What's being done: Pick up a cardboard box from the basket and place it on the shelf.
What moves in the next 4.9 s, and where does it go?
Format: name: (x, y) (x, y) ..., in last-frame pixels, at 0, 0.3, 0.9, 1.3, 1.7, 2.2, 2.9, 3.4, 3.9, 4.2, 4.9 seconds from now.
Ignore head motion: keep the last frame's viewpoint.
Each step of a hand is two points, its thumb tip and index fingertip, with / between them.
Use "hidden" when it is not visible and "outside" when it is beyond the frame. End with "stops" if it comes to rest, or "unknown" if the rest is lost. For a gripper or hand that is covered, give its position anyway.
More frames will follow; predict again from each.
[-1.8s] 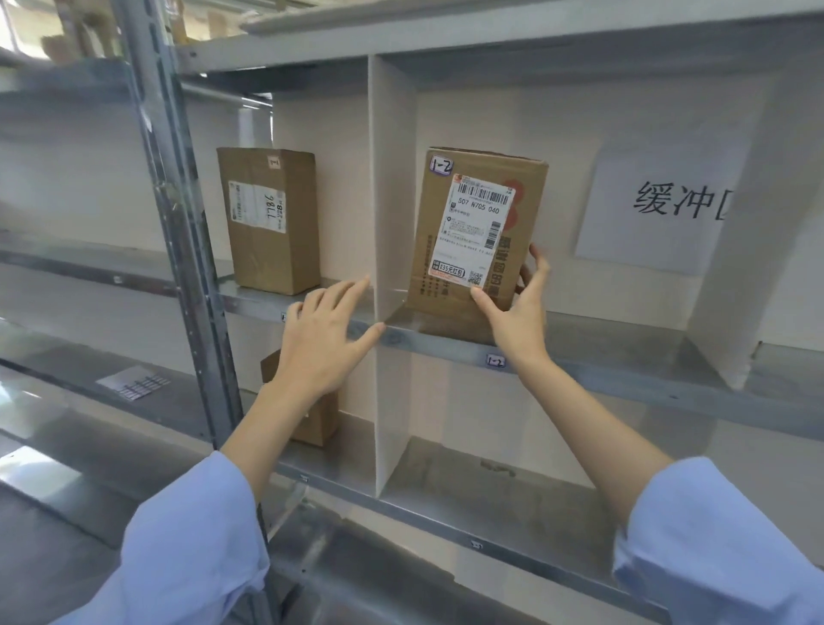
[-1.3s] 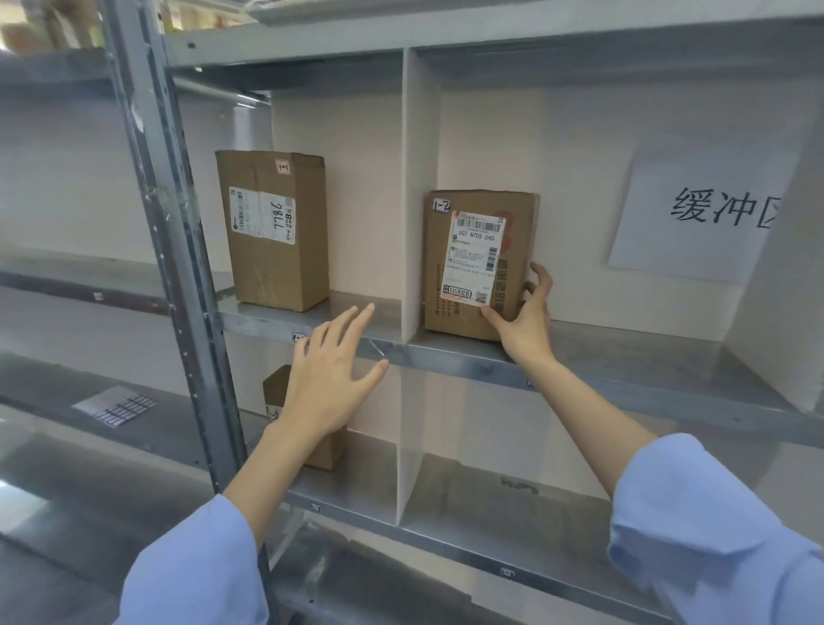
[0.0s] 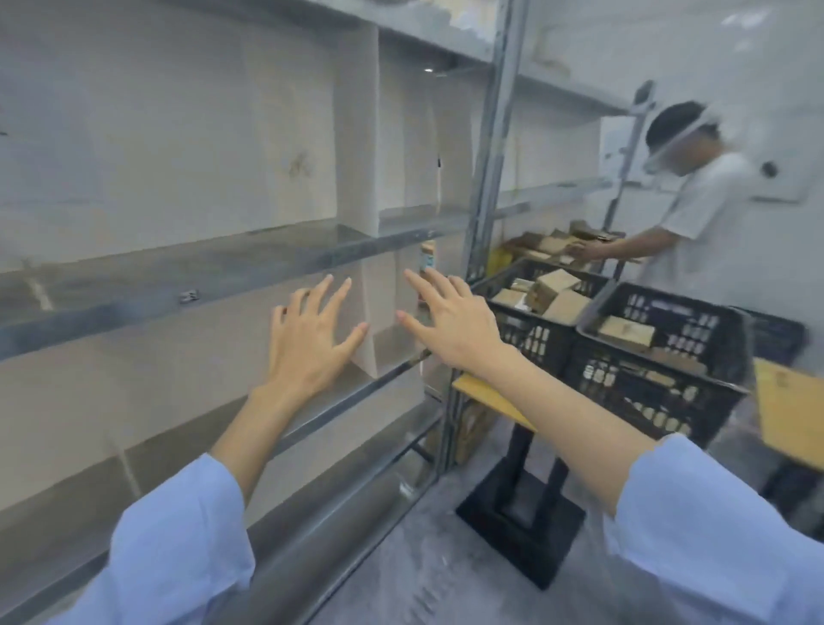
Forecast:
small printed cardboard box marked 2-2: (626, 332) (626, 332) (626, 332) (626, 332) (629, 326) (626, 333) (629, 336) (637, 333) (640, 286) (588, 262) (443, 250)
left hand: (364, 322)/(347, 282) (528, 316)/(516, 278) (625, 290)/(621, 264) (639, 319)/(631, 299) (631, 333)/(618, 316) (629, 338)/(614, 321) (627, 345)/(608, 321) (633, 338)/(619, 320) (629, 300)/(616, 277) (583, 277)/(559, 248) (446, 275)/(421, 250)
right hand: (399, 309)/(410, 266) (576, 315)/(591, 285) (662, 302)/(685, 288) (672, 324)/(693, 314) (643, 337)/(659, 325) (633, 349)/(651, 334) (637, 350)/(659, 332) (645, 347)/(663, 334) (649, 306)/(671, 281) (595, 284)/(620, 254) (466, 270)/(474, 245)

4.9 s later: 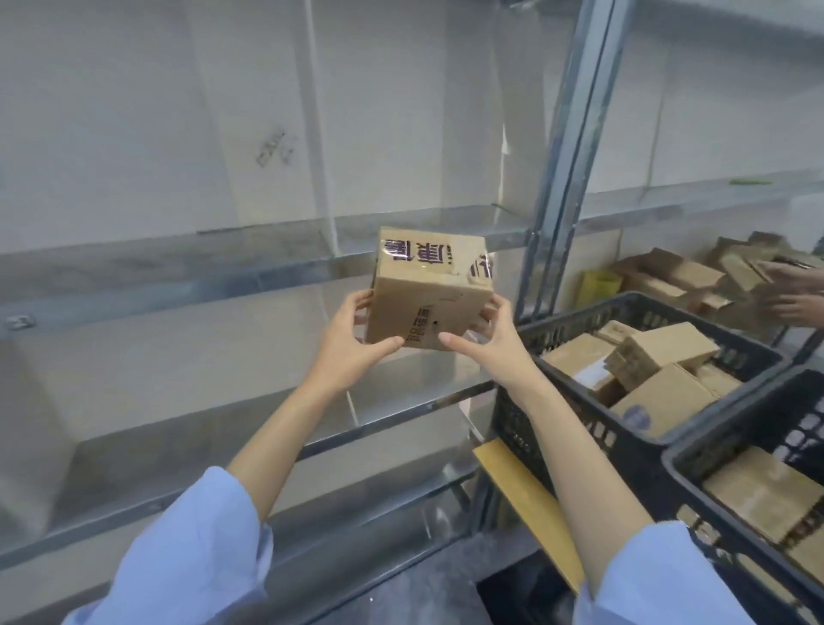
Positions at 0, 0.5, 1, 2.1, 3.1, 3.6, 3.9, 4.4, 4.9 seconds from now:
small printed cardboard box marked 2-2: (429, 290) (345, 296) (319, 324) outside hidden outside outside outside outside
left hand: (403, 337)/(376, 291) (334, 357)/(280, 306) (322, 414)/(252, 373) outside unknown
right hand: (437, 334)/(481, 290) (377, 320)/(399, 280) (368, 387)/(379, 316) (105, 579)/(112, 432) outside outside outside outside outside

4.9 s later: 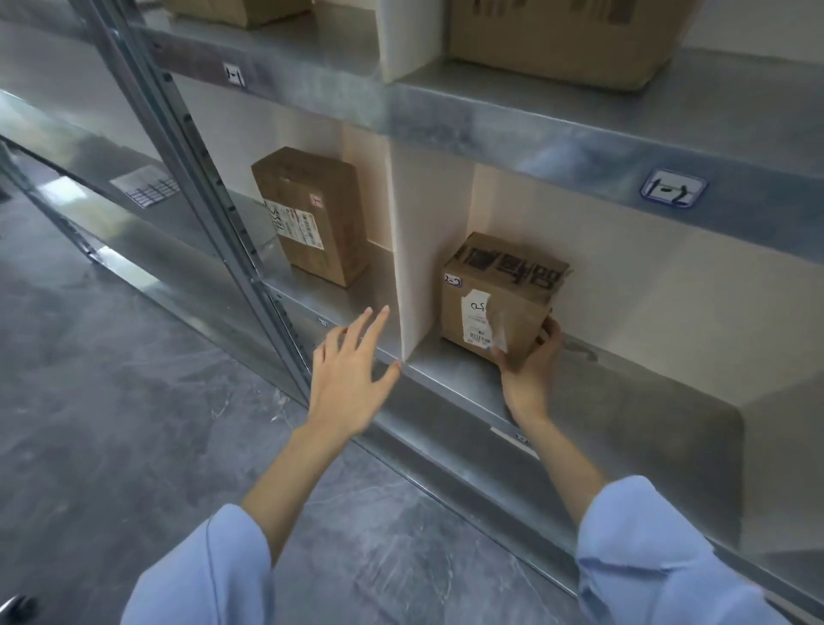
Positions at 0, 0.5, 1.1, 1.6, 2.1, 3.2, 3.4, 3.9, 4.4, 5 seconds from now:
left hand: (398, 358)/(382, 306) (409, 396)/(400, 334) outside unknown
right hand: (492, 349)/(541, 321) (531, 381)/(576, 343) outside unknown

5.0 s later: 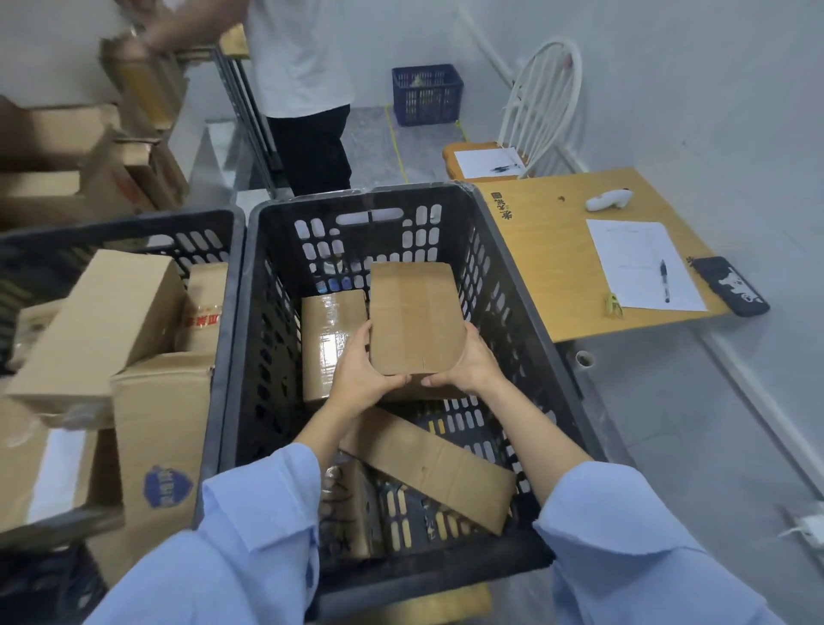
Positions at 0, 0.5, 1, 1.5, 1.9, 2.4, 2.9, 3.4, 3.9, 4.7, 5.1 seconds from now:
cardboard box with red sticker marked 1-4: (416, 322) (410, 311) (351, 307) outside hidden hidden hidden hidden hidden hidden hidden
left hand: (416, 379)/(373, 322) (400, 382)/(352, 311) (365, 430)/(225, 352) unknown
right hand: (421, 382)/(457, 323) (422, 381)/(461, 304) (420, 401)/(458, 293) outside unknown

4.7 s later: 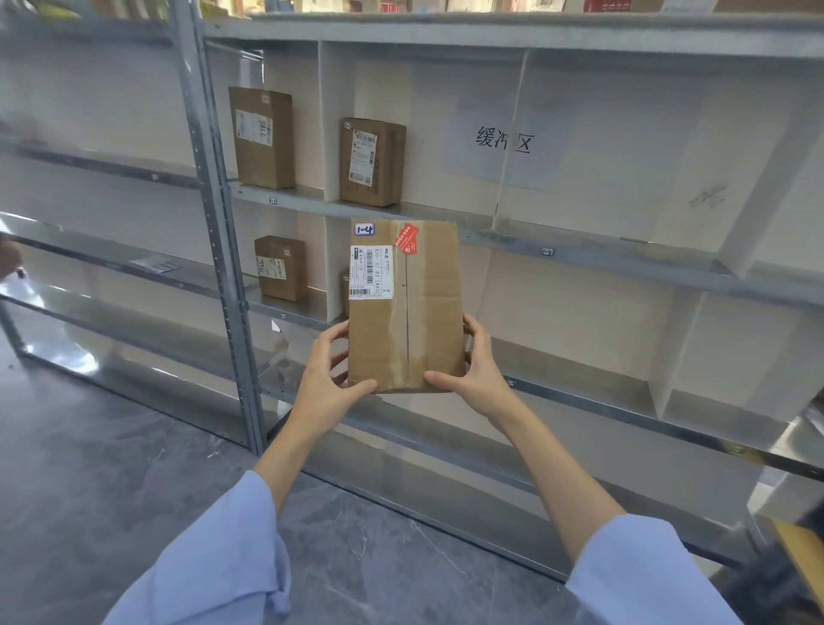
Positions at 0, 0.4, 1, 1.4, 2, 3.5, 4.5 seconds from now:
cardboard box with red sticker marked 1-4: (406, 305) (438, 292) (604, 284) (729, 277) outside (811, 211) hidden
left hand: (378, 382)/(353, 322) (406, 358)/(381, 297) (554, 342)/(544, 285) (675, 322)/(671, 271) (799, 301)/(803, 255) (722, 251)/(714, 227) outside
right hand: (422, 374)/(457, 316) (456, 352)/(490, 301) (607, 332)/(654, 305) (729, 321)/(787, 296) outside (817, 249)/outside outside

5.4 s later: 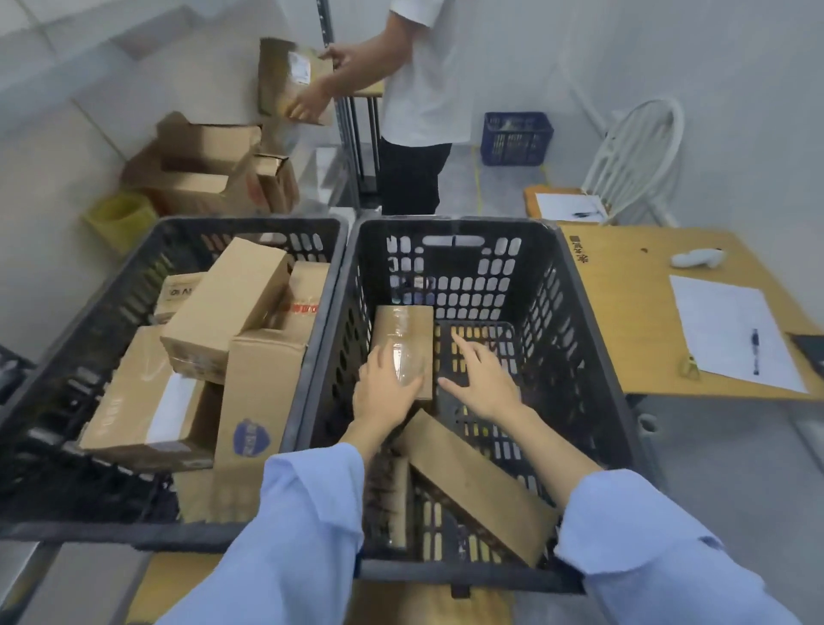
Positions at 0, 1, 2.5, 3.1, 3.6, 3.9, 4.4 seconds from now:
narrow cardboard box with white-lettered tape: (404, 348) (410, 357) (453, 275) (328, 311) outside hidden hidden
left hand: (423, 372)/(386, 337) (425, 402)/(379, 358) (470, 363)/(411, 287) (356, 427)/(248, 354) unknown
right hand: (439, 376)/(456, 331) (422, 403)/(441, 347) (453, 365)/(501, 280) (382, 397)/(402, 277) outside unknown

